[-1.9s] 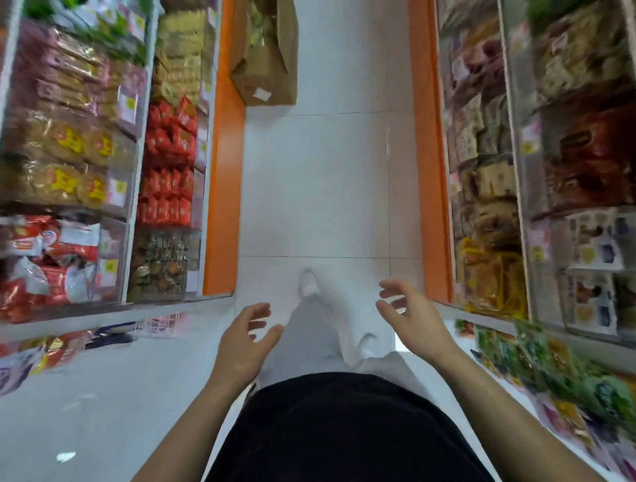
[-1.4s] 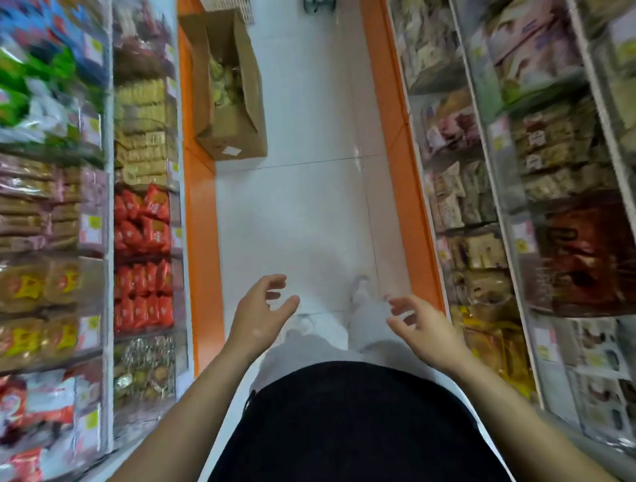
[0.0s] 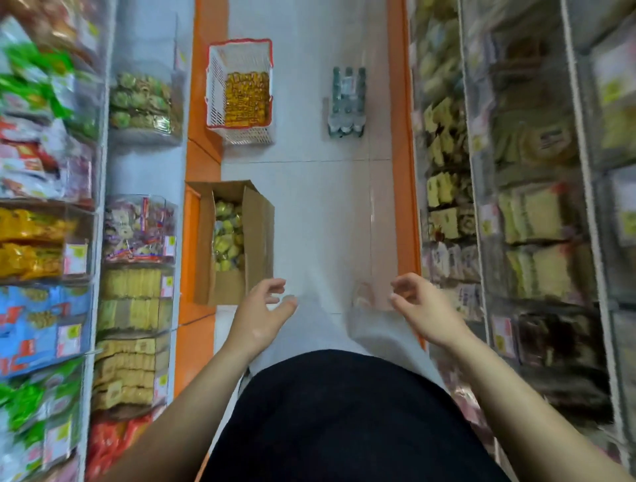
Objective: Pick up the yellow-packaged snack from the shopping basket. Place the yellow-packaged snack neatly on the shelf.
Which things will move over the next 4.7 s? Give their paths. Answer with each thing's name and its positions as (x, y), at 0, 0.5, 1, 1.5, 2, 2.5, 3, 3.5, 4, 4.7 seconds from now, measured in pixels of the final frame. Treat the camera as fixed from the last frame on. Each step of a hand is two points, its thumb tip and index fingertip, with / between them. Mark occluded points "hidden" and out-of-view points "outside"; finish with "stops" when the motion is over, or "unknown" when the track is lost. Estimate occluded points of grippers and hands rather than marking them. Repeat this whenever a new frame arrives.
left hand: (295, 298)/(286, 282) (254, 144)/(246, 138) (278, 15)/(269, 14) outside outside (215, 61)/(211, 74) (230, 114)/(224, 131) (231, 123)/(225, 136) (234, 118)/(221, 128) (217, 66)/(213, 72)
right hand: (389, 295)/(391, 285) (345, 142)/(348, 142) (358, 13)/(360, 18) outside outside (212, 40)/(211, 45) (235, 115)/(224, 119) (238, 120)/(225, 120) (236, 114)/(226, 118) (217, 63)/(216, 73)

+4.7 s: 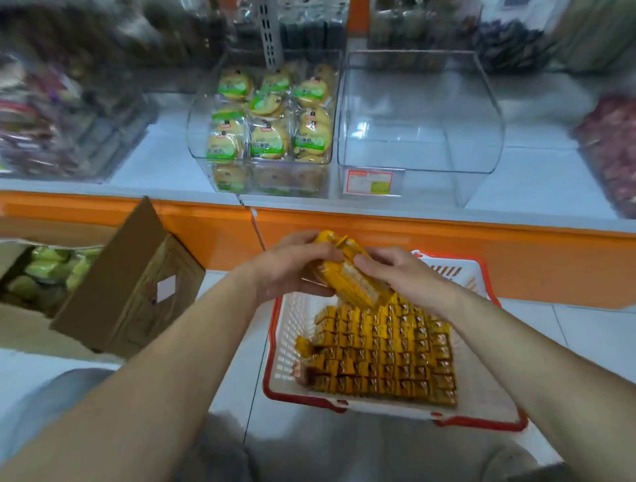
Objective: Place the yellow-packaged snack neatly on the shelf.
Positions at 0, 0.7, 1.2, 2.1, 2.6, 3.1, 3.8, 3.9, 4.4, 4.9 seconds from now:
yellow snack bar: (362, 266) (436, 228) (395, 191) (392, 115) (362, 94) (353, 99) stops
yellow snack bar: (348, 281) (399, 276) (367, 229) (304, 177) (304, 158) (298, 163) (354, 147) (365, 147) (391, 134) (389, 90)
yellow snack bar: hidden (407, 187) (358, 157) (305, 116) (306, 108) (301, 113) (327, 124) (331, 128) (331, 136) (320, 131)
yellow snack bar: hidden (357, 209) (331, 171) (282, 126) (285, 116) (281, 121) (305, 127) (309, 130) (307, 135) (298, 127)
left hand: (343, 258)/(346, 250) (412, 197)/(379, 201) (395, 163)/(351, 165) (325, 128)/(298, 105) (325, 120)/(297, 95) (319, 128)/(293, 106) (344, 100)/(328, 114) (349, 108)/(330, 113) (341, 127)/(322, 115) (331, 126)/(309, 100)
right hand: (352, 259)/(340, 258) (429, 224)/(390, 216) (410, 167)/(374, 176) (386, 93)/(378, 98) (365, 93)/(363, 88) (359, 92)/(372, 82) (362, 152)/(349, 123) (377, 151)/(358, 128) (393, 123)/(376, 131) (388, 98)/(402, 73)

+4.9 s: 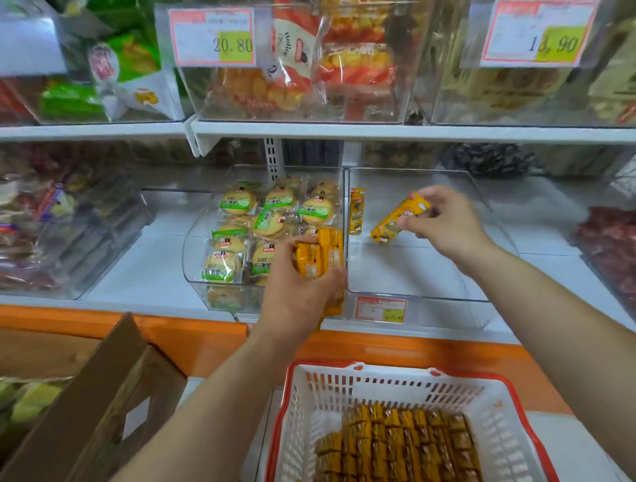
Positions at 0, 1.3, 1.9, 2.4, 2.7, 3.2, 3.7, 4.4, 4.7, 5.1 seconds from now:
yellow snack bar: (399, 219) (369, 212) stops
yellow snack bar: (332, 268) (333, 274) (404, 295) (411, 302) (398, 307) (397, 218) (383, 213) stops
yellow snack bar: (308, 264) (312, 274) (352, 307) (341, 296) (340, 284) (315, 277) (315, 279) (368, 298) (395, 300) (405, 298)
left hand: (344, 264)/(319, 237) (343, 274)/(320, 247) (391, 296)/(375, 275) (388, 292)/(362, 274) (388, 279)/(359, 254) (336, 271)/(317, 228) (334, 281)/(314, 252) (395, 313)/(379, 272) (402, 313)/(384, 285) (404, 291)/(392, 270)
right hand: (397, 223)/(410, 202) (376, 208)/(386, 199) (419, 280)/(403, 248) (414, 286)/(425, 285) (389, 300)/(386, 274) (394, 223)/(406, 204) (385, 214)/(393, 208) (369, 273)/(367, 263) (413, 300)/(417, 285) (415, 293)/(417, 272)

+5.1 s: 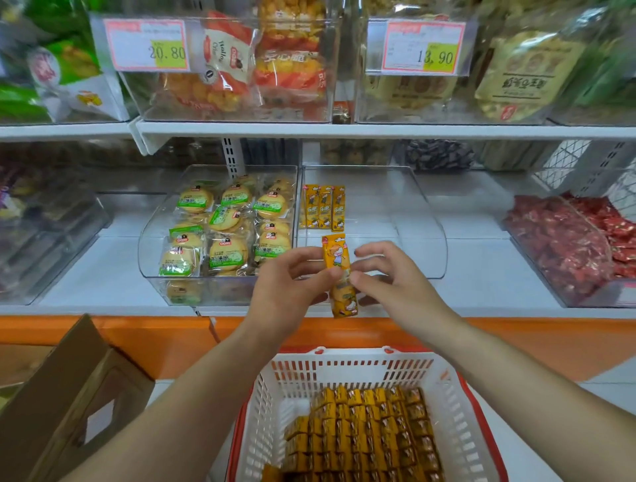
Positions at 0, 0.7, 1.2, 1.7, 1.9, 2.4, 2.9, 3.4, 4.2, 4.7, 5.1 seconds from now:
yellow snack bar: (340, 275) (365, 209) (350, 209) stops
yellow snack bar: hidden hidden hidden hidden hidden hidden hidden hidden (331, 412) (349, 389) (378, 377)
yellow snack bar: hidden hidden hidden hidden hidden hidden hidden hidden (320, 413) (335, 387) (353, 369)
yellow snack bar: hidden hidden hidden hidden hidden hidden hidden hidden (331, 398) (349, 378) (363, 364)
yellow snack bar: hidden hidden hidden hidden hidden hidden hidden hidden (321, 398) (335, 372) (339, 374)
left hand: (339, 270)/(331, 253) (316, 276)/(281, 240) (322, 277)/(293, 245) (319, 295)/(308, 272) (317, 365)/(306, 346) (330, 406)/(314, 388) (332, 402)/(318, 390) (319, 398)/(312, 389) (324, 420)/(319, 388) (339, 394)/(334, 370) (354, 331)/(348, 354)
right hand: (349, 271)/(351, 253) (365, 213)/(371, 190) (353, 207)/(360, 193) (356, 241)/(363, 228) (362, 343)/(363, 333) (357, 409)/(355, 397) (342, 418)/(344, 385) (334, 410)/(329, 390) (326, 424)/(329, 387) (343, 404)/(343, 372) (375, 340)/(359, 350)

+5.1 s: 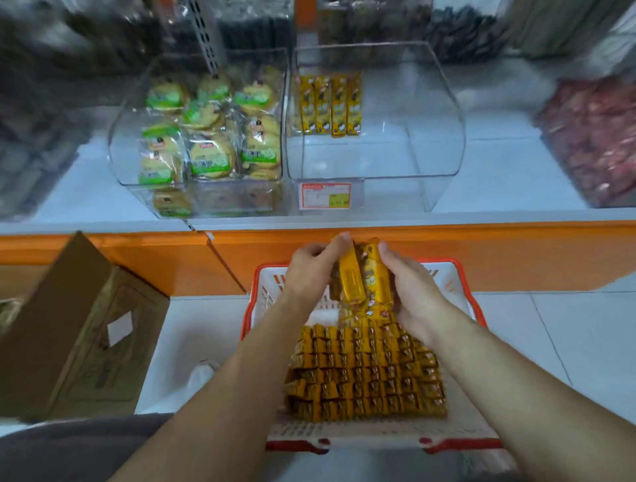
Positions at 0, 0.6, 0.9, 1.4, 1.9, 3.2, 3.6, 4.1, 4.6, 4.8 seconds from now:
yellow snack bar: (377, 279) (372, 248) (362, 234) (393, 110) (380, 102) (368, 104) stops
yellow snack bar: (351, 273) (335, 261) (320, 234) (267, 161) (256, 145) (332, 170) (341, 149) (405, 87) (388, 98) (383, 100)
yellow snack bar: (362, 268) (351, 274) (338, 251) (285, 191) (273, 172) hidden (319, 188) (305, 171) (300, 161) (303, 164)
yellow snack bar: (337, 278) (311, 212) (300, 188) (245, 132) (234, 122) (300, 170) (301, 161) (275, 156) (272, 148) (277, 150)
left hand: (351, 234)/(347, 260) (369, 195)/(354, 216) (360, 172)/(330, 186) (296, 110)/(268, 132) (279, 104)/(258, 114) (333, 151)/(326, 163) (329, 144)/(329, 143) (301, 140)/(293, 137) (294, 130)/(286, 124) (298, 135)/(289, 126)
right hand: (375, 243)/(359, 256) (385, 194)/(352, 217) (360, 203)/(337, 206) (380, 111)/(410, 86) (384, 99)/(380, 82) (338, 190)/(325, 143) (345, 162)/(335, 172) (413, 95)/(433, 61) (393, 103)/(386, 84) (391, 100)/(384, 85)

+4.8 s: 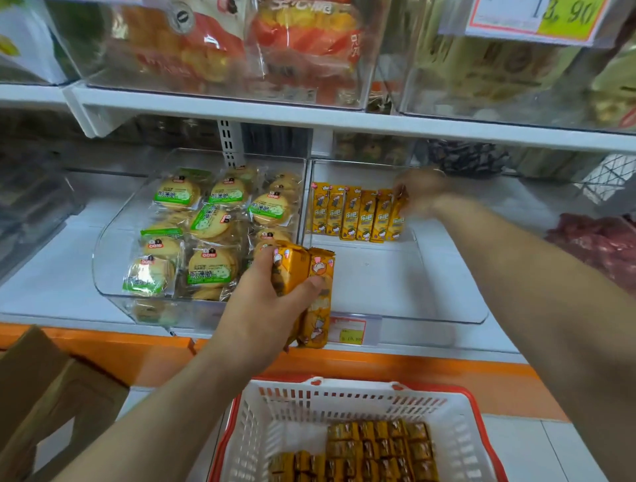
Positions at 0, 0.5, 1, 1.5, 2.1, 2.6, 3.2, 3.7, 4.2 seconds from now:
yellow snack bar: (317, 297) (335, 308) (387, 334) (439, 360) (442, 226) (416, 214) (427, 220) stops
yellow snack bar: (290, 283) (305, 293) (341, 326) (371, 348) (332, 296) (338, 286) (370, 306) (432, 320) (438, 339)
left hand: (317, 272)/(306, 257) (334, 278)/(322, 267) (380, 310)/(382, 303) (411, 347)/(399, 325) (351, 291)/(333, 245) (354, 291)/(340, 253) (390, 310)/(376, 270) (424, 327)/(404, 286) (451, 320)/(436, 291)
right hand: (405, 215)/(399, 199) (400, 208)/(405, 192) (390, 373)/(391, 323) (469, 339)/(457, 305) (450, 221)/(447, 202) (424, 201)/(420, 196) (418, 261)/(409, 247) (462, 327)/(461, 304) (471, 312)/(454, 282)

